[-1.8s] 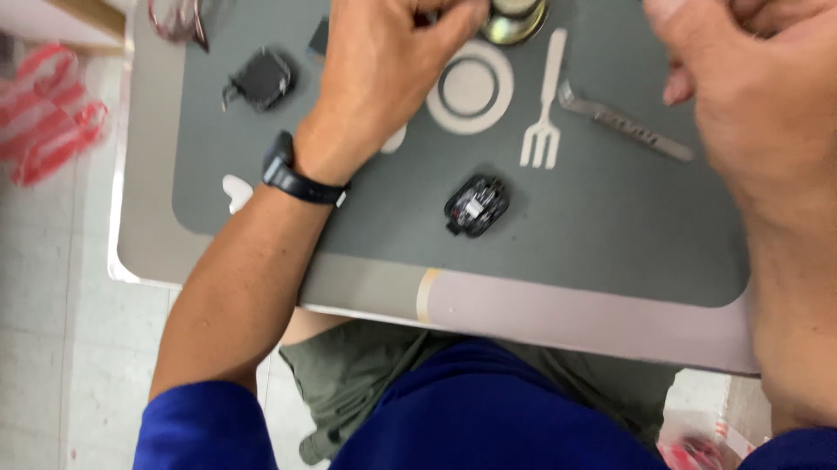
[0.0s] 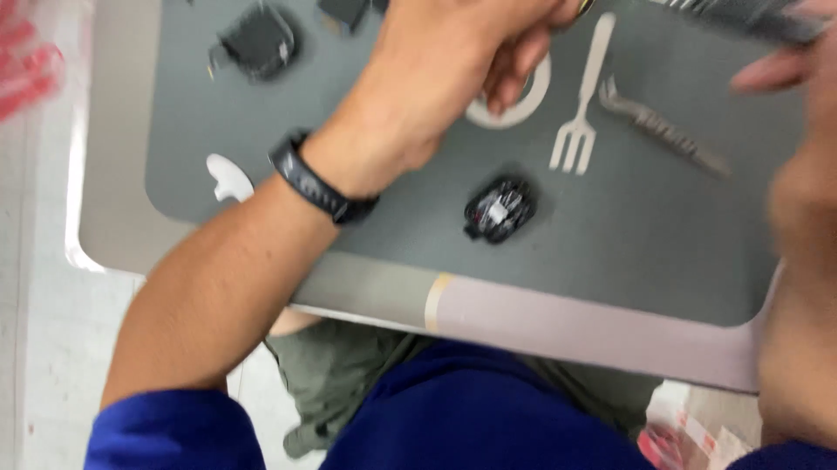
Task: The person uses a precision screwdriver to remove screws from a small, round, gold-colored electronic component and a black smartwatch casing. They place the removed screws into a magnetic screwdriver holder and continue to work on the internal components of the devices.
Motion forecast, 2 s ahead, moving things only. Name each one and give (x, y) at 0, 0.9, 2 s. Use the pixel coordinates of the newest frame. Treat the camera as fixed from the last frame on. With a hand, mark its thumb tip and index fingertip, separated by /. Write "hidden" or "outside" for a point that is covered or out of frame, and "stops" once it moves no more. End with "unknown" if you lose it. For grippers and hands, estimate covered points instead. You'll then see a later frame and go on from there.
black precision screwdriver: (745, 13) (751, 75) (763, 69)
left hand: outside/(547, 35) outside/(582, 31) outside/(585, 25)
right hand: outside/(759, 63) (745, 71)/(829, 17) (763, 63)/(834, 11)

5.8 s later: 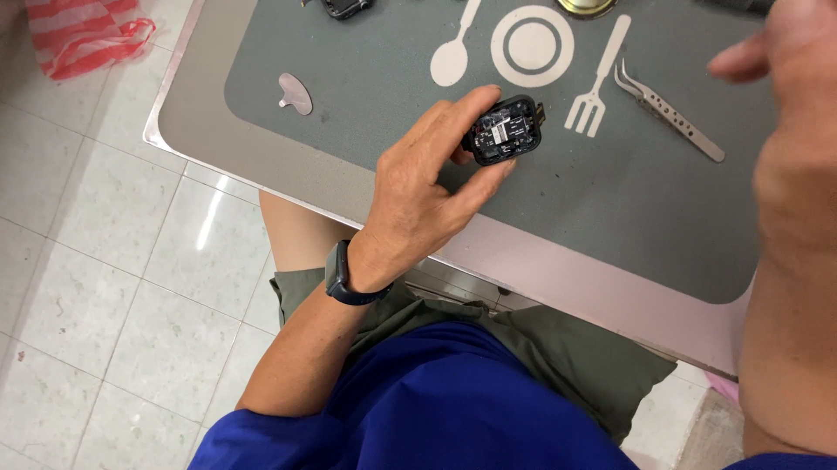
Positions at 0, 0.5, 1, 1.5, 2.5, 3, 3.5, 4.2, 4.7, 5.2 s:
black precision screwdriver: (748, 5) (700, 133) (708, 134) (715, 136) (720, 138) (657, 158) (631, 161) (618, 163) (613, 166) (606, 173)
open black smartwatch casing with exposed circuitry: (504, 129) (491, 118) (491, 124) (492, 126) (485, 116) (479, 113) (479, 113) (483, 117) stops
left hand: (505, 155)/(496, 97) (498, 150)/(485, 89) (500, 157)/(484, 91) (501, 158)/(487, 95) (494, 148)/(478, 83) (489, 144)/(471, 78) (490, 145)/(468, 79) (489, 142)/(475, 86) stops
right hand: (799, 14)/(724, 91) (671, 124)/(748, 61) (691, 134)/(787, 65) (701, 135)/(809, 65) (700, 130)/(814, 73) (634, 133)/(693, 91) (609, 130)/(643, 111) (590, 136)/(621, 114) (586, 135)/(612, 118) (588, 144)/(596, 134)

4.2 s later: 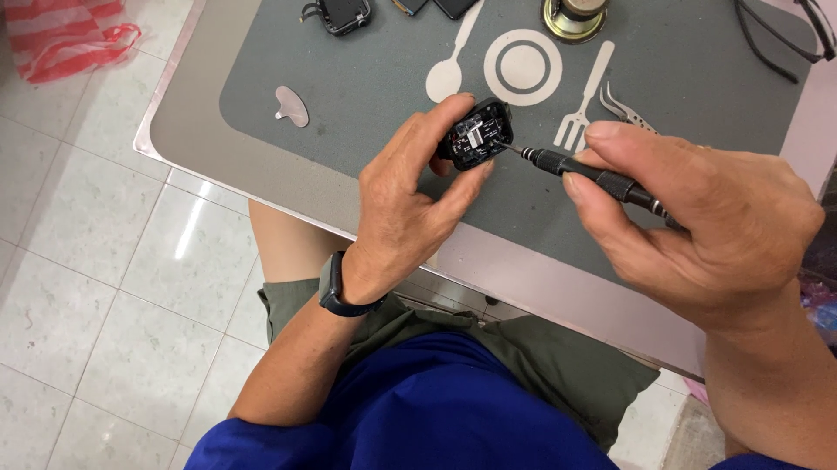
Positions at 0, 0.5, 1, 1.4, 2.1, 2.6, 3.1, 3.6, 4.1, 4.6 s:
black precision screwdriver: (605, 180) (600, 183) (594, 189) (592, 192) (603, 186) (713, 115) (731, 15) (717, 9) outside (727, 5)
open black smartwatch casing with exposed circuitry: (477, 134) (478, 135) (478, 137) (479, 140) (478, 139) (489, 146) (506, 168) stops
left hand: (482, 158)/(470, 105) (483, 159)/(473, 107) (484, 158)/(473, 109) (486, 162)/(475, 112) (485, 164)/(472, 112) (496, 173)/(489, 118) (518, 29)/outside (594, 6)/outside outside outside
right hand: (579, 154)/(608, 135) (575, 153)/(600, 139) (576, 162)/(585, 153) (563, 170)/(583, 145) (586, 164)/(611, 140) (677, 103)/(795, 4) (724, 11)/outside (711, 4)/outside outside outside

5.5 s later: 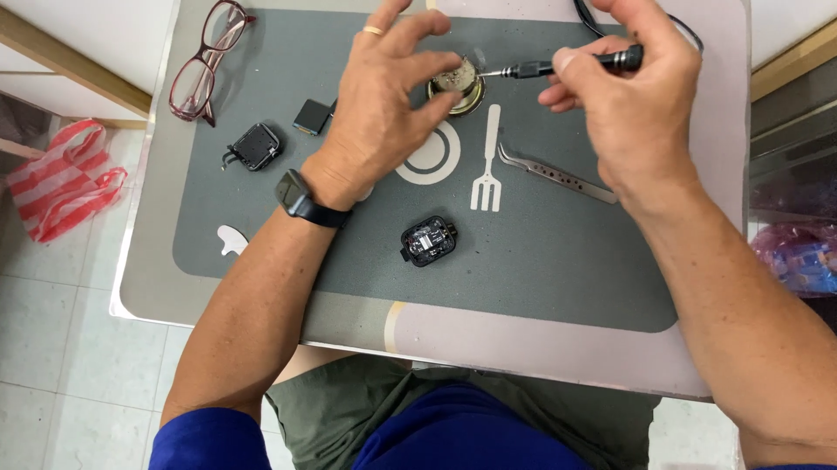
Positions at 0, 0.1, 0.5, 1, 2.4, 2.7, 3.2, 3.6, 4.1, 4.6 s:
black precision screwdriver: (565, 65) (566, 66) (561, 71) (559, 71) (598, 52) (603, 49) (594, 55) (578, 74) (568, 100) (568, 106)
left hand: (459, 93)/(459, 64) (465, 98)/(463, 68) (467, 94)/(461, 71) (468, 90)/(463, 73) (473, 66)/(459, 96) (455, 56)/(448, 93) (412, 18)/(423, 32) (407, 57)/(402, 34) (434, 59)/(428, 40) (443, 61)/(433, 41)
right hand: (562, 55)/outside (564, 53)/outside (558, 64)/(576, 5) (557, 60)/(575, 2) (600, 41)/outside (607, 37)/outside (601, 41)/outside (587, 58)/outside (569, 85)/(626, 0) (564, 94)/(618, 13)

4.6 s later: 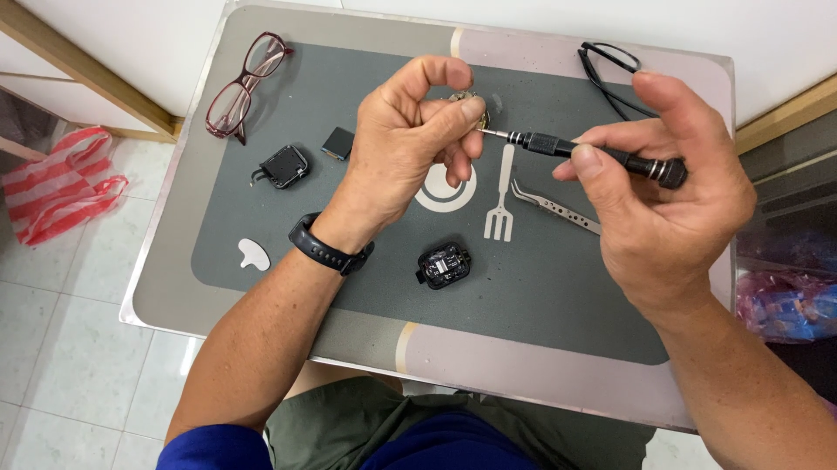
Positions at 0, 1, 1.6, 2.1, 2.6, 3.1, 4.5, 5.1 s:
black precision screwdriver: (588, 153) (557, 165) (554, 165) (554, 167) (567, 156) (567, 154) (619, 162) (559, 277)
open black smartwatch casing with exposed circuitry: (445, 265) (445, 265) (445, 265) (445, 265) (445, 265) (445, 265) (444, 263) (409, 262)
left hand: (478, 106)/(469, 87) (465, 100)/(470, 85) (470, 102)/(476, 86) (467, 101)/(476, 84) (469, 100)/(471, 77) (472, 104)/(470, 71) (456, 285)/(428, 231) (420, 272)/(404, 239)
right hand: (585, 142)/(636, 80) (548, 157)/(590, 129) (548, 158)/(581, 133) (547, 159)/(576, 136) (556, 150)/(597, 112) (560, 146)/(591, 111) (582, 145)/(609, 146) (537, 273)/(560, 212)

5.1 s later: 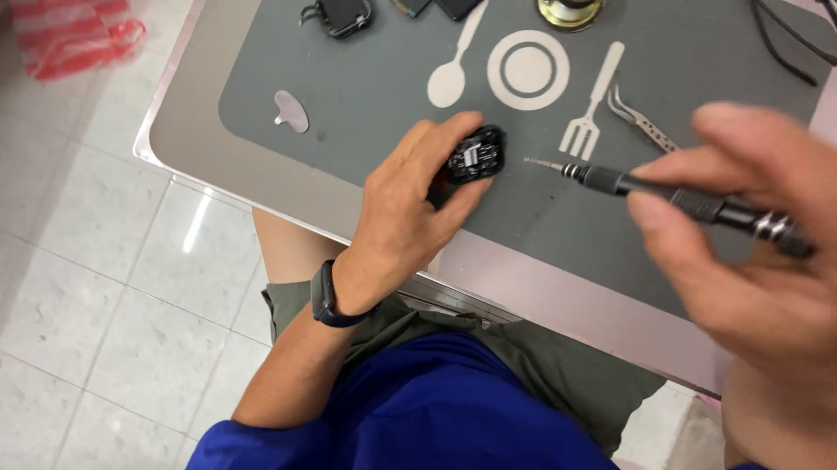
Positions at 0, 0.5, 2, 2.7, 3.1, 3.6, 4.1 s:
black precision screwdriver: (674, 198) (610, 201) (606, 216) (587, 201) (583, 202) (571, 202) (570, 203)
open black smartwatch casing with exposed circuitry: (476, 154) (471, 147) (461, 147) (459, 149) (458, 149) (457, 151) (454, 155)
right hand: (639, 192)/(714, 111) (591, 179)/(618, 144) (596, 224)/(638, 162) (577, 189)/(604, 158) (576, 178)/(599, 161) (571, 180)/(587, 168) (549, 204)/(589, 157)

